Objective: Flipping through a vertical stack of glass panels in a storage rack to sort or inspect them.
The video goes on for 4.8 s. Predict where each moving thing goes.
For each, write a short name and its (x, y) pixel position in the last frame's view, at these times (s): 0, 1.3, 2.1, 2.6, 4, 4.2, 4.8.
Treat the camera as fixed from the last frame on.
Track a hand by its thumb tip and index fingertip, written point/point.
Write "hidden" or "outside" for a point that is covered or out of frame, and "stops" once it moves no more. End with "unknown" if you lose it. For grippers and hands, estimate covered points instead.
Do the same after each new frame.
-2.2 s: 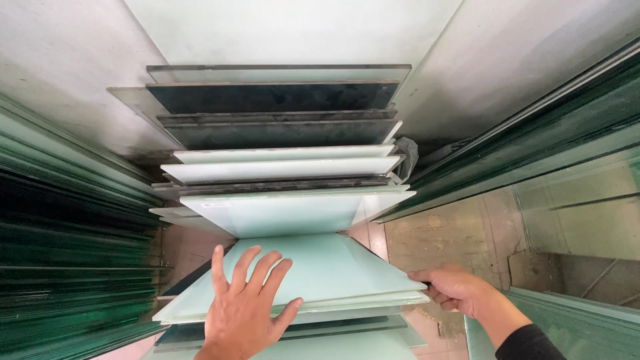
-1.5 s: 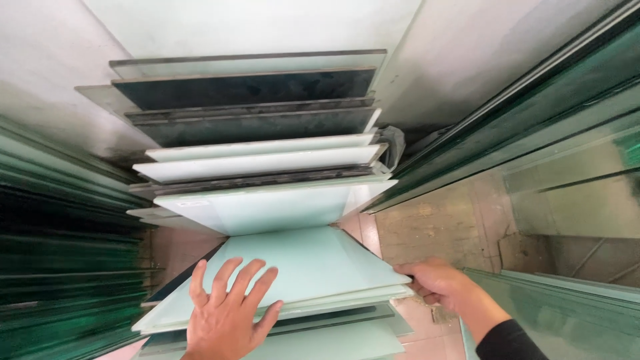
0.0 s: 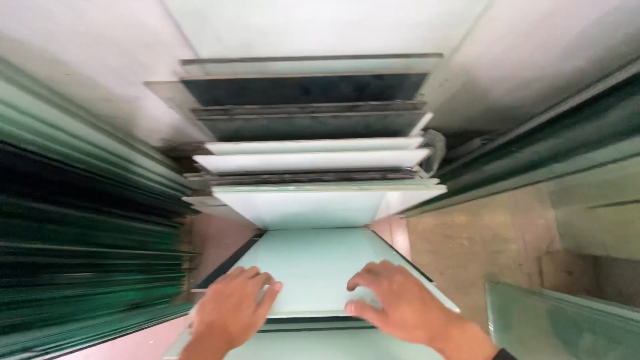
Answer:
pale green frosted glass panel: (315, 270) (282, 273) (277, 266) (287, 250) (324, 205) stops
pale frosted glass panel: hidden hidden hidden (313, 290) (331, 239) (330, 238) (328, 247)
left hand: (279, 285)/(271, 288) (222, 303)/(210, 315) (217, 294)/(206, 295) (313, 313)/(302, 303) (319, 252)/(306, 250) (320, 254)/(305, 253) (320, 268)/(307, 261)
right hand: (347, 307)/(352, 294) (322, 299)/(329, 291) (325, 280)/(331, 278) (325, 263)/(338, 259) (358, 299)/(364, 259) (428, 272)/(431, 272) (429, 265)/(426, 249)

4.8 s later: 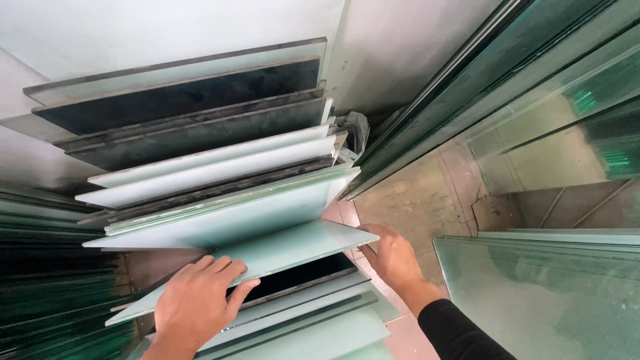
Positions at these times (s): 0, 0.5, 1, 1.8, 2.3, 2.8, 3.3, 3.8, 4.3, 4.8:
pale frosted glass panel: (262, 256) (238, 234) (234, 216) stops
wide smoky glass panel: (295, 277) (269, 264) (256, 271) (231, 231) (231, 231) (231, 231) (231, 231) (231, 231) (231, 231) hidden
dark tinted glass panel: hidden hidden hidden (253, 269) (243, 272) (248, 254) (238, 255) (236, 255) (237, 257) (223, 234)
dark tinted glass panel: hidden hidden hidden hidden hidden (249, 285) (249, 285) (249, 285) (249, 285) (246, 272)
left hand: (252, 282)/(240, 277) (214, 249)/(195, 238) (280, 325)/(275, 305) (280, 323)/(278, 301) (281, 325)/(277, 306) (281, 324)/(277, 301) (280, 314)/(268, 272) (279, 314)/(269, 273) (278, 315)/(267, 282) (274, 320)/(273, 293)
right hand: (364, 246)/(360, 231) (365, 264)/(367, 260) (365, 263)/(365, 260) (364, 210)/(380, 198) (318, 281)/(319, 270) (312, 247)/(317, 245) (311, 246)/(318, 245) (312, 242)/(316, 241) (315, 246)/(317, 243) (310, 219)/(304, 218)

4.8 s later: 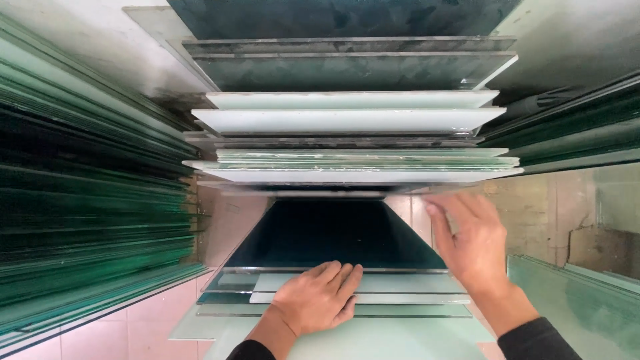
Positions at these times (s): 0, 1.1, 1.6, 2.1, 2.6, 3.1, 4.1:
dark tinted glass panel: (330, 236) (328, 215) (327, 192) hidden hidden hidden hidden
grey translucent glass panel: hidden (333, 239) (333, 239) (342, 238) (326, 220) (330, 194) (328, 190)
small grey translucent glass panel: hidden hidden hidden hidden (350, 242) (350, 242) (330, 227)
left hand: (356, 299)/(359, 269) (358, 301)/(350, 280) (357, 302)/(347, 282) (348, 296)/(363, 283) (356, 306)/(362, 280) (353, 304)/(356, 278) (354, 304)/(353, 280)
right hand: (434, 204)/(425, 201) (402, 228)/(408, 226) (406, 303)/(401, 282) (409, 289)/(401, 275) (404, 237)/(401, 232) (400, 216)/(401, 201) (380, 248)/(380, 239)

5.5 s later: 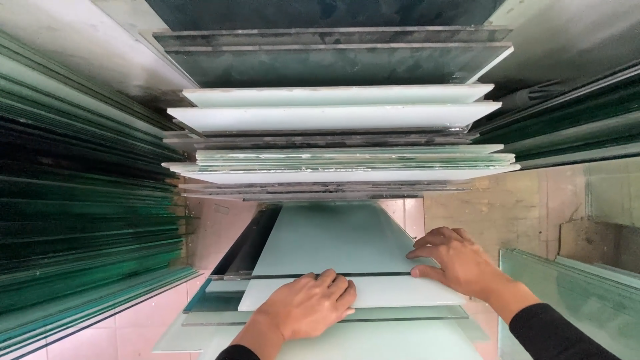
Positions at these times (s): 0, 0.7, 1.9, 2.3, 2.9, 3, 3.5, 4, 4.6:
grey translucent glass panel: (325, 243) (316, 213) (319, 205) (319, 205) hidden hidden hidden hidden hidden
white frosted glass panel: (365, 290) (342, 262) (346, 250) (344, 252) (355, 251) (353, 250) (342, 230) (348, 238) (347, 250)
left hand: (350, 307)/(344, 291) (350, 306)/(343, 291) (348, 299)/(340, 285) (349, 301)/(340, 289) (341, 280)/(336, 271) (343, 272)/(335, 265) (343, 245)/(345, 231) (308, 263)/(312, 254) (279, 289)/(245, 271)
right hand: (411, 271)/(410, 259) (408, 223)/(411, 227) unknown

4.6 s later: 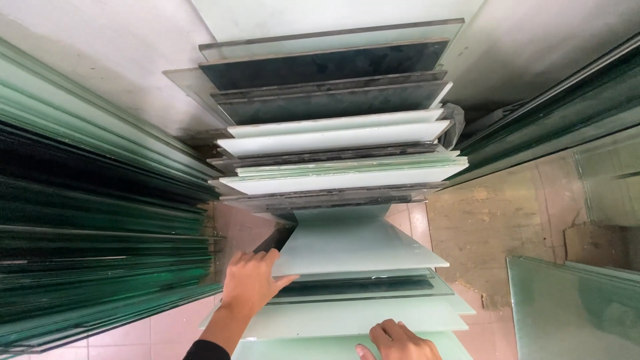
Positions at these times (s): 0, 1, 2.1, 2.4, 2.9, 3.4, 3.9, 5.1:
white frosted glass panel: (350, 245) (344, 234) (340, 209) stops
smoky grey glass panel: (325, 268) (336, 247) (337, 203) (337, 203) hidden hidden hidden hidden
dark tinted glass panel: hidden (335, 261) (335, 244) (337, 237) (331, 217) hidden hidden hidden
black glass panel: hidden hidden hidden (339, 261) (335, 245) (334, 244) (330, 234) (331, 220)
left hand: (297, 278)/(270, 264) (284, 247)/(262, 266) (276, 270)/(269, 267) (274, 255)/(267, 254) (301, 260)/(298, 257) (304, 267)/(303, 258) (304, 248)/(300, 243) (314, 267)/(312, 256)

